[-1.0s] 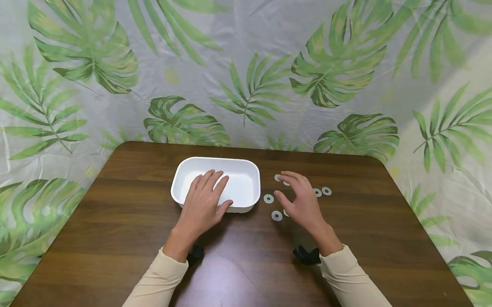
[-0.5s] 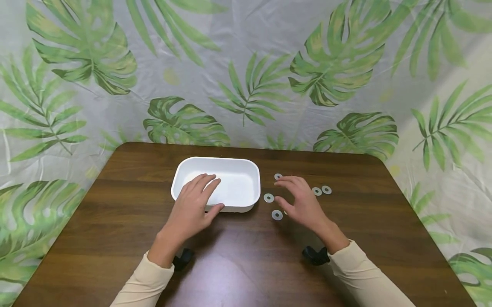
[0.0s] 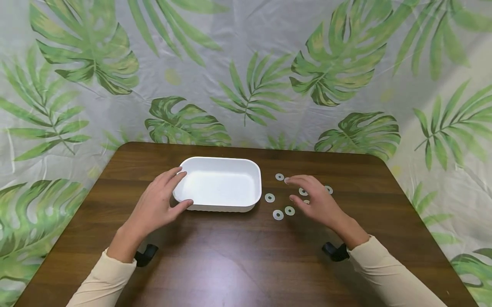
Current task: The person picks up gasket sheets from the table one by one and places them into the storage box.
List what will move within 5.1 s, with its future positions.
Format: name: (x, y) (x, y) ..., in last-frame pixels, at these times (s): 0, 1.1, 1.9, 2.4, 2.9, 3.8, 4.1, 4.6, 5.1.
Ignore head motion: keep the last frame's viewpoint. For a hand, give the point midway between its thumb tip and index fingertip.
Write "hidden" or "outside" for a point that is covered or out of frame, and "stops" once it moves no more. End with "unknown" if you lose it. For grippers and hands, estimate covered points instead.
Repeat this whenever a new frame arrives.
gray ring gasket: (328, 190) (328, 190) (328, 190) (326, 189) (327, 187) (328, 187) (327, 187) (320, 176) (303, 170)
right hand: (291, 189) (318, 179) (332, 185) (328, 188) (328, 188) (329, 188) (328, 188) (321, 177) (304, 170)

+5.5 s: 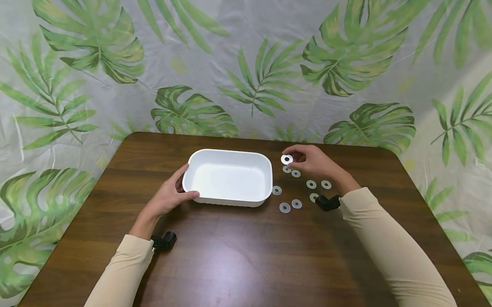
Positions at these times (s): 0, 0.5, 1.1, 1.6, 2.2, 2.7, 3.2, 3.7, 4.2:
gray ring gasket: (287, 159) (267, 158) (239, 162) (232, 166) (231, 168) (231, 184) stops
right hand: (288, 160) (268, 159) (242, 165) (234, 168) (232, 170) (232, 165) (253, 166) (283, 169) (309, 174)

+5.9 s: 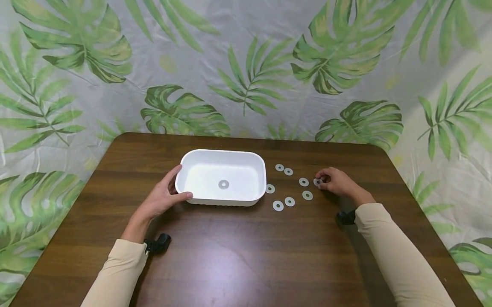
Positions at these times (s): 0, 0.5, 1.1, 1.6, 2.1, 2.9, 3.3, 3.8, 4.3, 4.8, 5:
gray ring gasket: (318, 182) (320, 181) (320, 182) (321, 182) (317, 177) (288, 164) (267, 161) (245, 158) (237, 166) (234, 167) (233, 167)
right hand: (320, 182) (319, 182) (321, 183) (321, 183) (318, 178) (289, 166) (269, 164) (247, 162) (240, 168) (237, 169) (235, 169)

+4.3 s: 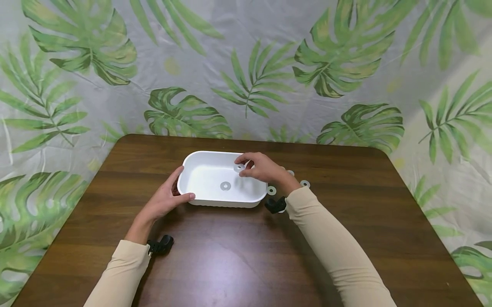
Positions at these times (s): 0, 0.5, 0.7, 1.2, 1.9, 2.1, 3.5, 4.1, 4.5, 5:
gray ring gasket: (239, 167) (236, 169) (235, 169) (232, 170) (235, 182) (243, 186) stops
right hand: (241, 170) (239, 170) (237, 171) (234, 171) (238, 168) (244, 167) (305, 172) (309, 182) stops

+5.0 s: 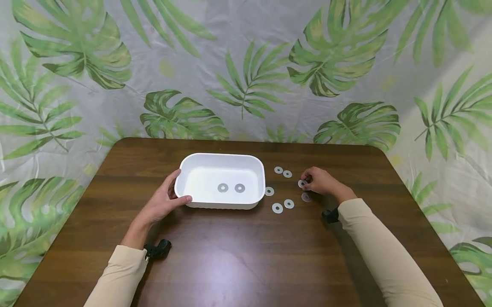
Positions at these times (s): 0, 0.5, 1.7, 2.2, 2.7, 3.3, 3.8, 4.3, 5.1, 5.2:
gray ring gasket: (303, 183) (304, 183) (304, 182) (298, 172) (276, 161) (244, 160) (234, 163) (232, 164) (234, 186) (234, 186)
right hand: (304, 184) (305, 183) (305, 183) (300, 173) (278, 163) (246, 162) (236, 164) (235, 165) (259, 169) (264, 173)

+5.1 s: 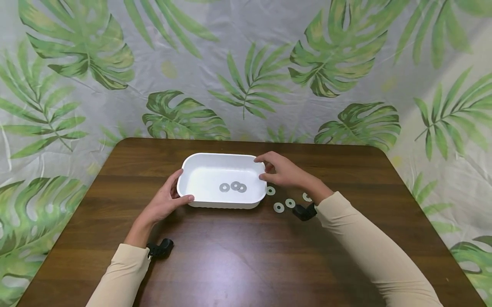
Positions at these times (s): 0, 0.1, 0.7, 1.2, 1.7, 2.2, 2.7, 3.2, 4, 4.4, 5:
gray ring gasket: (307, 197) (307, 197) (307, 197) (307, 197) (307, 197) (307, 195) (306, 194) (307, 195) (308, 193) (301, 186) (273, 174)
right hand: (260, 169) (265, 172) (300, 192) (311, 194) (311, 194) (310, 196) (310, 194) (309, 195) (309, 194) (302, 187) (274, 175)

